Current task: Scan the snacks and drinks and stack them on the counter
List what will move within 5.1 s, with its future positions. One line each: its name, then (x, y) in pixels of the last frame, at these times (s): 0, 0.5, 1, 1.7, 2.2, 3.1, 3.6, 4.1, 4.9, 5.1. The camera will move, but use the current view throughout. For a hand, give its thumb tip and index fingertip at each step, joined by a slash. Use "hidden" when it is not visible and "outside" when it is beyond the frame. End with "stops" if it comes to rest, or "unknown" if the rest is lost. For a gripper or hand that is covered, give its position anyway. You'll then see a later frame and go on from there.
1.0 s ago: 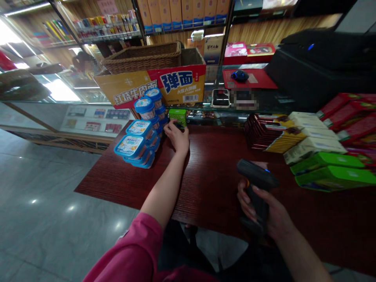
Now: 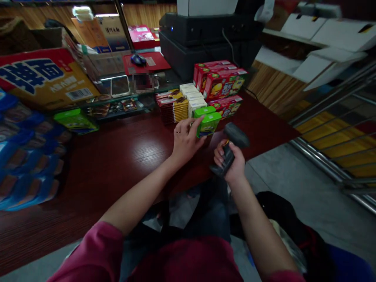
black handheld barcode scanner: (230, 147) (238, 149) (177, 160) (149, 161) (153, 164) (151, 164) (152, 163) (152, 162) (207, 152) (228, 149)
green snack box: (209, 124) (218, 132) (132, 141) (121, 143) (77, 137) (81, 132) (70, 131) (74, 127) stops
left hand: (202, 136)/(200, 118) (209, 139)/(212, 125) (123, 138)/(129, 134) (106, 139)/(104, 130) (66, 138)/(57, 133) (96, 135)/(60, 133) (95, 143)/(79, 139) (94, 140)/(87, 135) (179, 144)/(180, 135) (200, 133)/(195, 121)
right hand: (227, 143)/(223, 146) (240, 141)/(233, 145) (172, 158)/(170, 162) (142, 160)/(145, 165) (144, 161)/(147, 166) (142, 162)/(145, 166) (141, 162)/(146, 166) (143, 161)/(146, 165) (201, 148)/(198, 151) (223, 140)/(220, 146)

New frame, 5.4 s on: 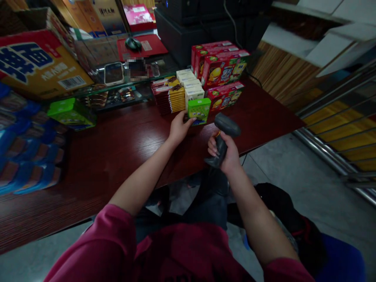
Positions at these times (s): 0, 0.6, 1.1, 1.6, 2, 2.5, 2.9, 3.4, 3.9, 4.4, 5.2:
black handheld barcode scanner: (223, 139) (147, 153) (132, 156) (134, 156) (134, 157) (134, 156) (135, 156) (155, 151) (214, 134) (215, 132) (138, 149)
green snack box: (199, 111) (101, 136) (103, 136) (93, 135) (87, 136) (65, 131) (65, 123) (65, 120) stops
white drink carton: (195, 93) (195, 93) (195, 93) (195, 93) (195, 93) (195, 93) (195, 93) (195, 93) (195, 93) (195, 104) (98, 127)
left hand: (194, 119)/(192, 113) (97, 140)/(107, 136) (93, 140)/(103, 133) (88, 142)/(84, 133) (102, 141)/(60, 132) (87, 132)/(42, 131) (85, 124)/(48, 125) (104, 139)/(65, 136) (191, 119)/(182, 104) (192, 115)/(187, 108) (97, 133)/(105, 129)
right hand: (219, 131)/(216, 136) (140, 152)/(142, 156) (124, 154)/(129, 161) (125, 155)/(128, 160) (125, 155)/(128, 161) (124, 156)/(128, 161) (126, 154)/(129, 159) (147, 147)/(149, 151) (209, 127)/(207, 132) (211, 126)/(210, 131) (130, 146)/(134, 152)

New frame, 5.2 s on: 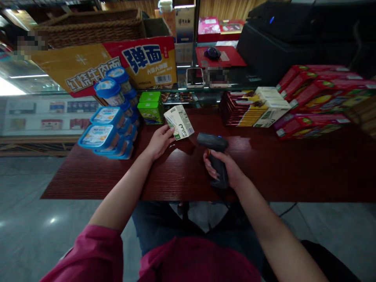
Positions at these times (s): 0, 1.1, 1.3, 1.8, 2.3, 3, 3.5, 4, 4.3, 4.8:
black handheld barcode scanner: (216, 156) (219, 158) (219, 159) (220, 159) (222, 159) (246, 158) (305, 165) (311, 167) (306, 167) (228, 158)
white drink carton: (179, 123) (153, 126) (152, 124) (146, 119) (146, 119) (145, 115) stops
white drink carton: (273, 112) (273, 112) (273, 112) (273, 112) (273, 112) (273, 112) (282, 112) (284, 127) (246, 156) (172, 133)
left hand: (176, 128)/(178, 125) (149, 133)/(147, 123) (157, 134)/(139, 120) (156, 127)/(137, 117) (161, 131)/(139, 120) (176, 137)/(175, 128) (284, 118)/(294, 99) (274, 129)/(287, 122) (234, 158)/(248, 151) (163, 130)/(163, 125)
right hand: (211, 151)/(207, 157) (213, 154)/(208, 159) (212, 154)/(208, 159) (213, 154)/(209, 160) (215, 155)/(211, 159) (242, 152)/(235, 155) (306, 155)/(293, 157) (315, 155)/(302, 159) (310, 157)/(297, 159) (224, 153)/(218, 157)

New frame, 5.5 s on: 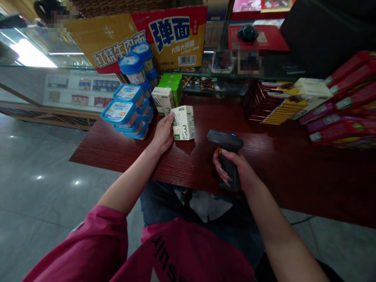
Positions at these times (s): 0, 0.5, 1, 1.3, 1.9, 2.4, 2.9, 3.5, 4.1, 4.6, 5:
black handheld barcode scanner: (227, 155) (232, 157) (232, 157) (233, 156) (247, 159) (334, 165) (340, 166) (362, 185) (251, 161) (254, 162) (255, 164)
white drink carton: (184, 123) (170, 119) (167, 115) (161, 105) (157, 102) (160, 106) stops
white drink carton: (311, 96) (311, 96) (311, 96) (311, 96) (311, 96) (311, 96) (316, 102) (364, 125) (209, 121) (209, 122) (193, 120)
left hand: (175, 111)/(180, 114) (162, 111)/(161, 101) (177, 118)/(165, 106) (170, 114)/(166, 101) (187, 119)/(181, 102) (308, 127)/(336, 107) (323, 104)/(328, 87) (341, 129)/(362, 107) (203, 114)/(200, 109) (205, 114)/(204, 109) (197, 118)/(193, 106)
right hand: (221, 151)/(217, 158) (226, 151)/(217, 154) (226, 151)/(218, 154) (226, 151)/(218, 153) (243, 151)/(233, 152) (345, 152)/(318, 154) (349, 155)/(322, 154) (368, 173)/(341, 170) (248, 156)/(236, 159) (249, 157)/(241, 161) (251, 157)/(239, 160)

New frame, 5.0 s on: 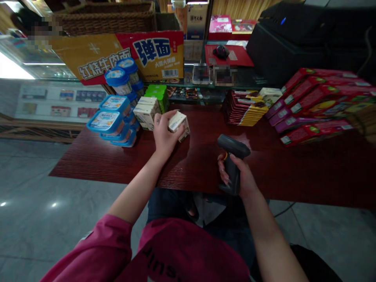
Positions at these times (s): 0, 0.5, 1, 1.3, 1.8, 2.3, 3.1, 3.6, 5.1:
black handheld barcode scanner: (233, 161) (234, 161) (232, 161) (233, 162) (233, 162) (234, 163) (294, 157) (296, 156) (236, 163)
white drink carton: (178, 125) (178, 128) (148, 130) (145, 126) stops
white drink carton: (271, 96) (271, 96) (271, 96) (271, 96) (271, 96) (271, 96) (271, 96) (268, 100) (192, 132)
left hand: (182, 123)/(177, 113) (181, 140)/(179, 123) (162, 137)/(143, 132) (157, 130)/(135, 125) (161, 146)/(157, 138) (154, 137)/(147, 137) (266, 128)/(271, 120) (265, 103)/(272, 90) (191, 120)/(194, 121)
right hand: (229, 155)/(220, 158) (229, 156)/(221, 158) (228, 156)/(221, 159) (227, 156)/(221, 159) (229, 158)/(221, 159) (229, 156)/(221, 158) (296, 146)/(281, 148) (302, 146)/(282, 147) (235, 157)/(225, 161)

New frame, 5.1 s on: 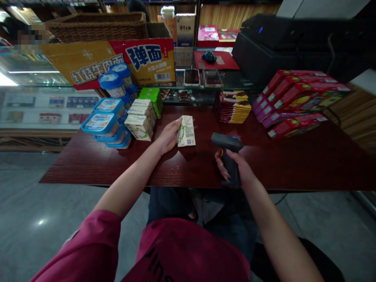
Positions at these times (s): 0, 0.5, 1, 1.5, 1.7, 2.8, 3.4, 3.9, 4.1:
white drink carton: (186, 131) (191, 127) (194, 133) (193, 127) (193, 127) (169, 142) (135, 140) (134, 137) (134, 136)
left hand: (185, 119)/(187, 120) (196, 132)/(190, 113) (195, 148)/(198, 125) (201, 125)/(193, 121) (200, 122)/(194, 121) (179, 150)/(162, 137) (148, 141)/(125, 135) (144, 145)/(116, 133) (142, 145)/(116, 133)

